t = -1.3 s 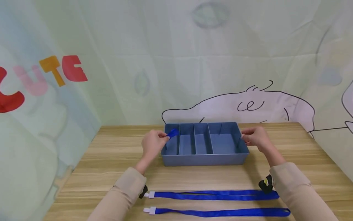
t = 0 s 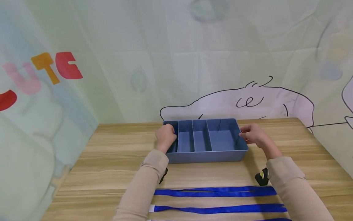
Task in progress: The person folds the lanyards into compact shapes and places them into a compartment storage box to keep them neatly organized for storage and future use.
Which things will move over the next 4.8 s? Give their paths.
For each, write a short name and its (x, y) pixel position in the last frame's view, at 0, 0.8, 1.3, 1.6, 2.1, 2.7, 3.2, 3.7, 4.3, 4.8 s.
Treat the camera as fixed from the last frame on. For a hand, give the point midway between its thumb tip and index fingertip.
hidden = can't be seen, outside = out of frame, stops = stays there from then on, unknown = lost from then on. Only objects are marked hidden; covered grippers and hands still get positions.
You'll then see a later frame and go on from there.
blue lanyard with white clip: (213, 192) (213, 192) (213, 192) (213, 192) (212, 193) (207, 193) (205, 178) (202, 169) (199, 163) (198, 162)
left hand: (165, 135) (169, 135) (163, 154) (149, 183) (150, 191) (155, 187) (149, 180) (140, 173) (134, 170) (131, 169)
right hand: (232, 133) (231, 133) (227, 128) (211, 155) (179, 186) (161, 193) (189, 180) (220, 173) (239, 161) (249, 151)

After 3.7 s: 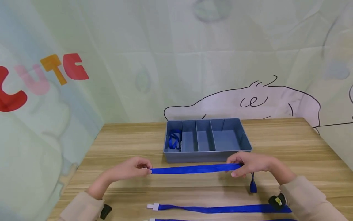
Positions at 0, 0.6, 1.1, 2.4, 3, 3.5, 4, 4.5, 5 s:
blue lanyard with white clip: (206, 169) (203, 163) (202, 161) (205, 157) (207, 150) (209, 155) (207, 152) (209, 149) (213, 152)
left hand: (145, 172) (138, 169) (136, 168) (140, 164) (140, 160) (140, 160) (138, 159) (142, 158) (147, 161)
right hand: (224, 172) (243, 161) (253, 151) (260, 145) (266, 141) (270, 149) (264, 147) (265, 138) (267, 138)

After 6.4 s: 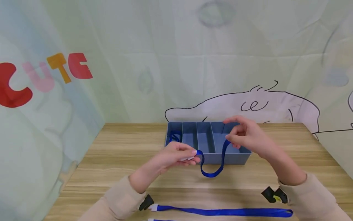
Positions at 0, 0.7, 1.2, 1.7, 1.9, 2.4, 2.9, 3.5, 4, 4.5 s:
blue lanyard with white clip: (213, 174) (211, 168) (209, 167) (206, 163) (207, 162) (210, 161) (213, 153) (208, 152) (208, 155) (209, 156)
left hand: (191, 154) (202, 154) (200, 153) (194, 152) (191, 150) (179, 155) (176, 156) (174, 158) (175, 161) (175, 162)
right hand: (217, 130) (197, 132) (195, 140) (195, 155) (201, 163) (222, 166) (239, 149) (231, 147) (230, 150) (231, 151)

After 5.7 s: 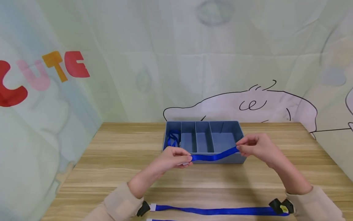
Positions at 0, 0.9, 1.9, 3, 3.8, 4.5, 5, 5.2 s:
blue lanyard with white clip: (213, 157) (212, 161) (207, 161) (212, 157) (208, 160) stops
left hand: (186, 159) (200, 160) (200, 161) (192, 161) (190, 163) (190, 165) (194, 162) (195, 162)
right hand: (230, 147) (209, 154) (199, 158) (215, 156) (212, 155) (208, 156) (203, 155) (201, 156)

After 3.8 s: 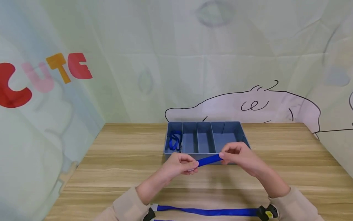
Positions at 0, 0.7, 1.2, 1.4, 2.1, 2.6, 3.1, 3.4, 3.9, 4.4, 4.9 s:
blue lanyard with white clip: (209, 160) (207, 162) (206, 160) (207, 160) (205, 162) (205, 162) (204, 163) (204, 164) (206, 162) (205, 169) (203, 172)
left hand: (192, 164) (191, 166) (195, 162) (197, 162) (198, 163) (199, 162) (199, 161) (198, 163) (197, 163) (194, 173) (193, 174)
right hand: (213, 155) (209, 156) (204, 155) (202, 156) (198, 155) (198, 157) (195, 157) (196, 158) (199, 161) (199, 170) (199, 171)

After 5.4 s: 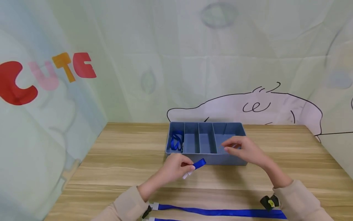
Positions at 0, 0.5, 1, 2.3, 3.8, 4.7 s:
blue lanyard with white clip: (197, 165) (194, 157) (191, 145) (196, 133) (195, 135) (192, 138)
left hand: (188, 167) (185, 161) (182, 151) (186, 132) (186, 135) (158, 203)
right hand: (216, 147) (235, 131) (236, 134) (237, 134) (239, 134) (198, 177)

